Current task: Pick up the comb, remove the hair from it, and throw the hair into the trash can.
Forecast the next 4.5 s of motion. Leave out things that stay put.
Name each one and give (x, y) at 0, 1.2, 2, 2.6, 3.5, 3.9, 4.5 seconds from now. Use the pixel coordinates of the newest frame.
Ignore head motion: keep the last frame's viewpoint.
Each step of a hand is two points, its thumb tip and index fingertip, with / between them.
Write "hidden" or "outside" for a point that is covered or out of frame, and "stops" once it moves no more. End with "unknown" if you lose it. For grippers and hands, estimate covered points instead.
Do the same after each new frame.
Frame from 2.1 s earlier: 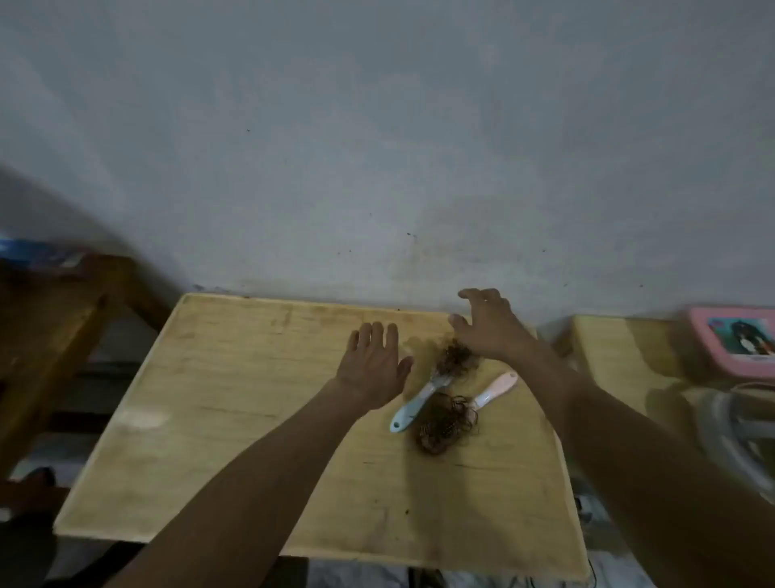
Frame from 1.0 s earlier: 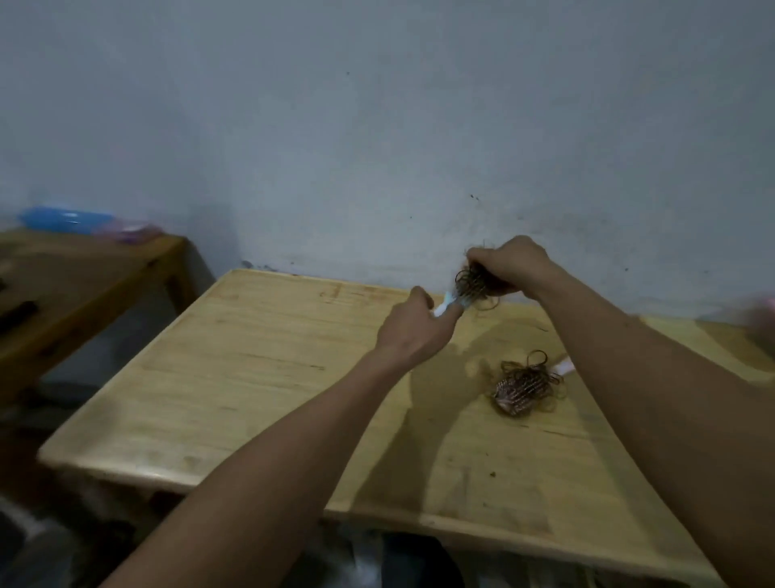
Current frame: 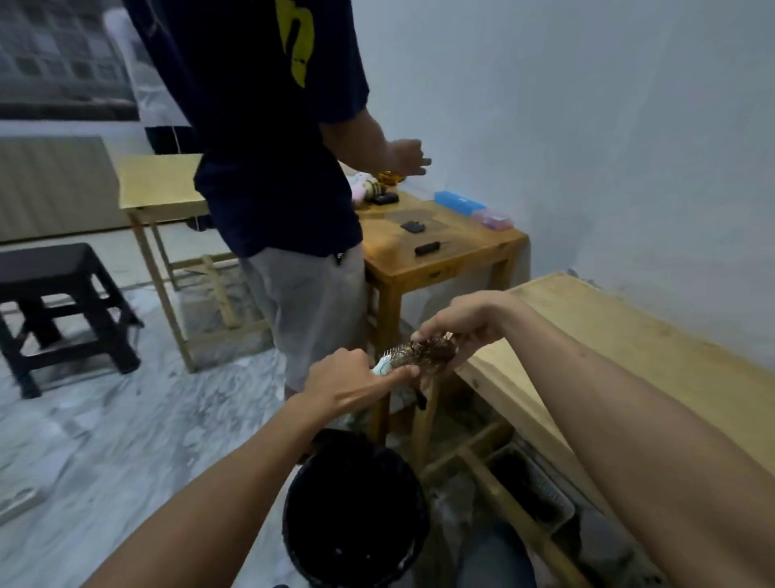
light blue hairbrush: (387, 363) (321, 480) (302, 460) (279, 446) (307, 441) (282, 421) (300, 440)
tangle of brown hair: (425, 353) (353, 457) (332, 434) (301, 416) (333, 413) (299, 388) (325, 412)
left hand: (418, 368)/(361, 389) (342, 477)/(294, 510) (323, 454)/(277, 489) (296, 430)/(258, 485) (324, 428)/(278, 466) (298, 404)/(258, 449) (321, 427)/(274, 466)
right hand: (415, 340)/(432, 342) (400, 446)/(401, 450) (382, 431)/(382, 428) (412, 455)/(405, 466) (346, 454)/(350, 420) (379, 467)/(376, 472) (345, 455)/(348, 412)

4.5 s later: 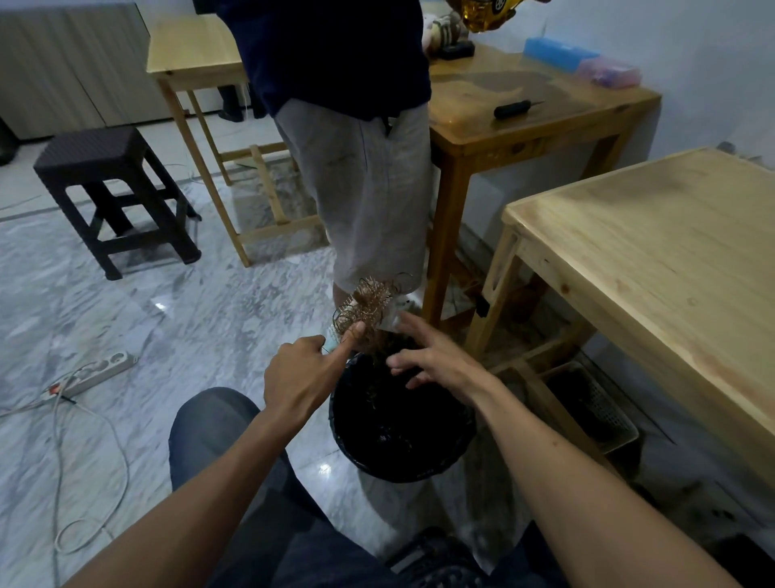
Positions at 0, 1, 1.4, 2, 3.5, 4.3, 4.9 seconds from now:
light blue hairbrush: (337, 337) (336, 332) (329, 325) (339, 348) (325, 338) (333, 335) (321, 334)
tangle of brown hair: (367, 308) (366, 297) (347, 288) (372, 318) (346, 304) (353, 300) (339, 302)
left hand: (361, 325)/(309, 362) (349, 332)/(319, 358) (326, 345)/(321, 354) (335, 363)/(316, 373) (328, 351)/(310, 368) (334, 342)/(322, 342) (320, 346)/(311, 356)
right hand: (390, 358)/(395, 313) (378, 353)/(374, 328) (413, 365)/(408, 369) (410, 293)/(401, 309) (392, 350)/(392, 355) (382, 352)/(392, 320) (396, 354)/(395, 361)

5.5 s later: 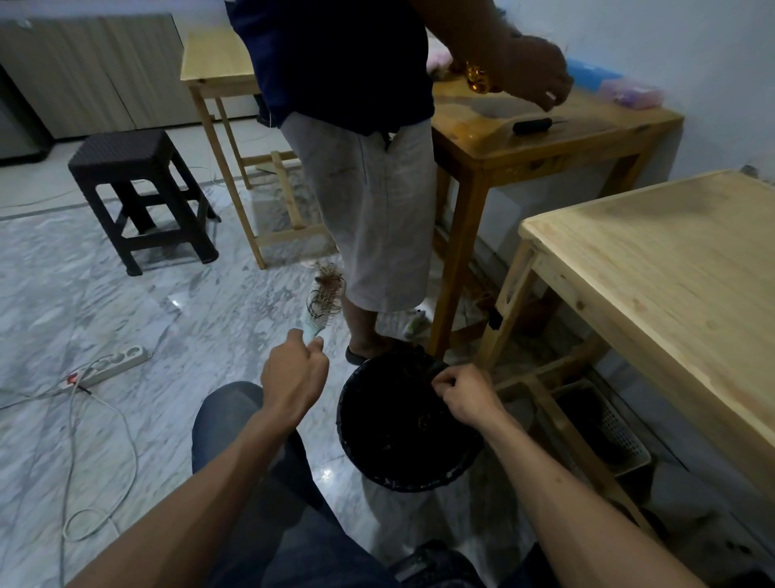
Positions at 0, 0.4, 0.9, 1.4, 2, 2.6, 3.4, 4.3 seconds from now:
light blue hairbrush: (312, 325) (364, 341) (311, 326) (355, 344) (348, 357) (339, 348) (322, 324) (331, 330)
tangle of brown hair: (326, 292) (396, 311) (324, 292) (383, 311) (391, 328) (364, 330) (332, 296) (347, 302)
left hand: (315, 337)/(304, 347) (364, 347)/(351, 353) (316, 339)/(305, 357) (357, 352)/(344, 356) (345, 366)/(332, 378) (334, 359)/(320, 372) (325, 334)/(312, 356) (332, 340)/(320, 347)
right hand: (439, 384)/(433, 383) (384, 355)/(387, 334) (430, 360)/(423, 365) (408, 310)/(414, 307) (472, 323)/(467, 321) (452, 360)/(441, 343) (430, 379)/(426, 379) (428, 377)/(426, 382)

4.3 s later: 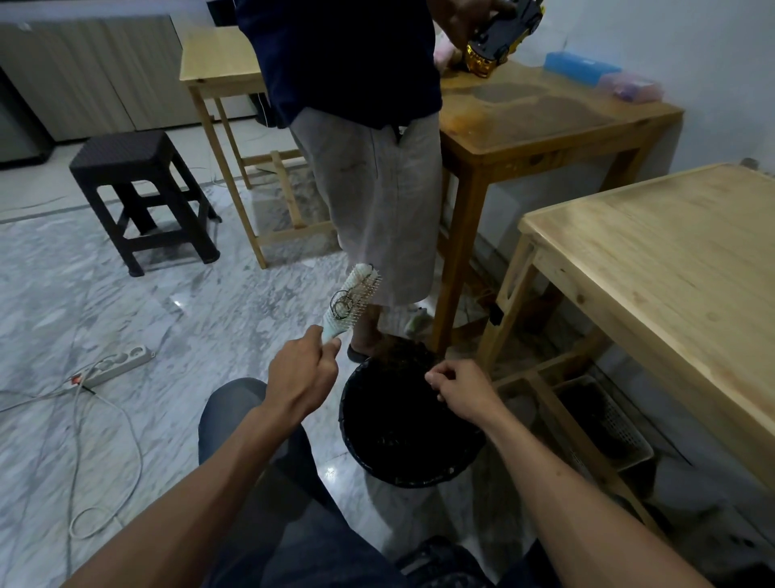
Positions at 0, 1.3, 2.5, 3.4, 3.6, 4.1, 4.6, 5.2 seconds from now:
light blue hairbrush: (333, 326) (358, 342) (351, 341) (302, 323) (319, 334) (358, 350) (365, 356) (366, 364)
tangle of brown hair: (349, 298) (380, 317) (368, 323) (317, 304) (333, 316) (376, 335) (383, 346) (385, 354)
left hand: (334, 336)/(322, 343) (357, 351)/(342, 361) (349, 351)/(333, 359) (302, 334)/(291, 343) (319, 344)/(307, 355) (357, 359)/(344, 367) (363, 366)/(347, 372) (360, 373)/(346, 381)
right hand: (430, 372)/(427, 377) (392, 328)/(393, 325) (390, 339)/(401, 302) (440, 362)/(435, 362) (424, 375)/(419, 356) (393, 322)/(396, 299) (385, 334)/(384, 327) (391, 340)/(391, 338)

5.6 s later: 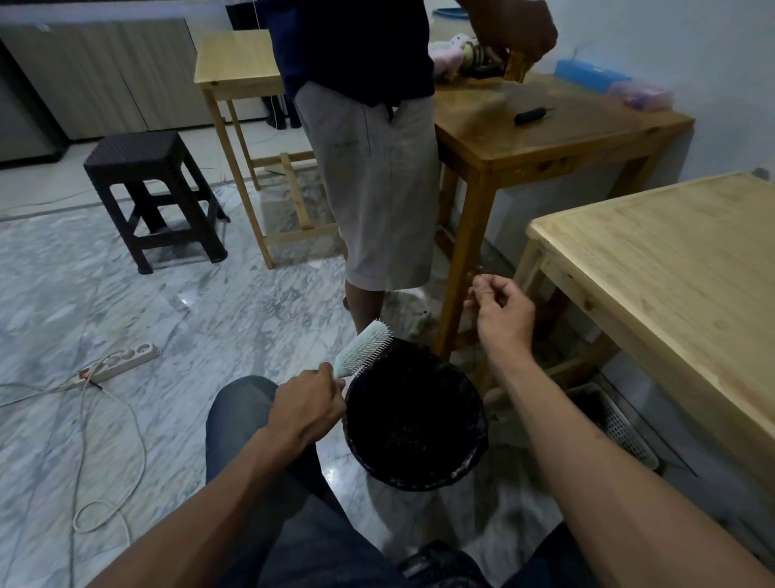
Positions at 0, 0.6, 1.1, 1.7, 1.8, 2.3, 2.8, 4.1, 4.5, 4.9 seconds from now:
light blue hairbrush: (343, 366) (365, 359) (345, 358) (372, 356) (378, 359) (385, 357) (375, 343) (358, 349) (365, 347) (374, 353)
left hand: (342, 374)/(327, 380) (364, 369)/(349, 379) (343, 366)/(328, 374) (361, 382)/(354, 365) (371, 375)/(362, 363) (374, 375)/(374, 358) (370, 357)/(352, 368) (342, 364)/(325, 369) (348, 366)/(330, 373) (360, 371)/(345, 379)
right hand: (484, 280)/(477, 277) (405, 335)/(407, 338) (438, 315)/(433, 328) (418, 320)/(417, 318) (426, 320)/(420, 323) (410, 335)/(407, 341) (434, 330)/(428, 349) (439, 323)/(435, 335) (430, 357)/(425, 326) (423, 322)/(426, 311)

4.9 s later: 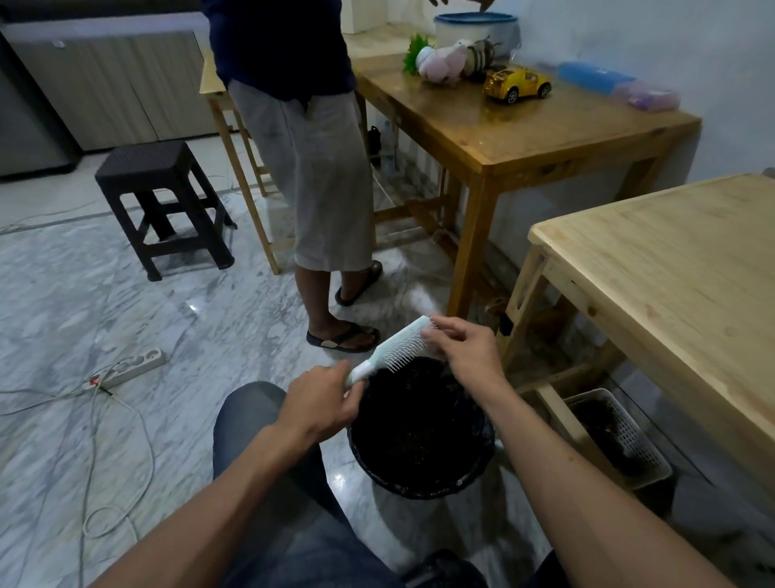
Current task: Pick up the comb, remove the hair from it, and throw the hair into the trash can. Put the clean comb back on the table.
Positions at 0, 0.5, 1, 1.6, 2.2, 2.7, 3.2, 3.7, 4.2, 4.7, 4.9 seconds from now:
light blue hairbrush: (375, 360) (388, 345) (378, 348) (357, 342) (395, 325) (575, 208) outside outside outside stops
left hand: (362, 378)/(347, 386) (383, 361)/(368, 374) (365, 366)/(351, 373) (343, 360)/(329, 368) (382, 359)/(375, 353) (526, 266)/(522, 226) outside outside outside outside outside
right hand: (424, 328)/(428, 317) (449, 311)/(435, 323) (423, 329)/(423, 343) (435, 392)/(414, 354) (428, 287)/(426, 292) (648, 152)/(672, 151) outside outside outside unknown

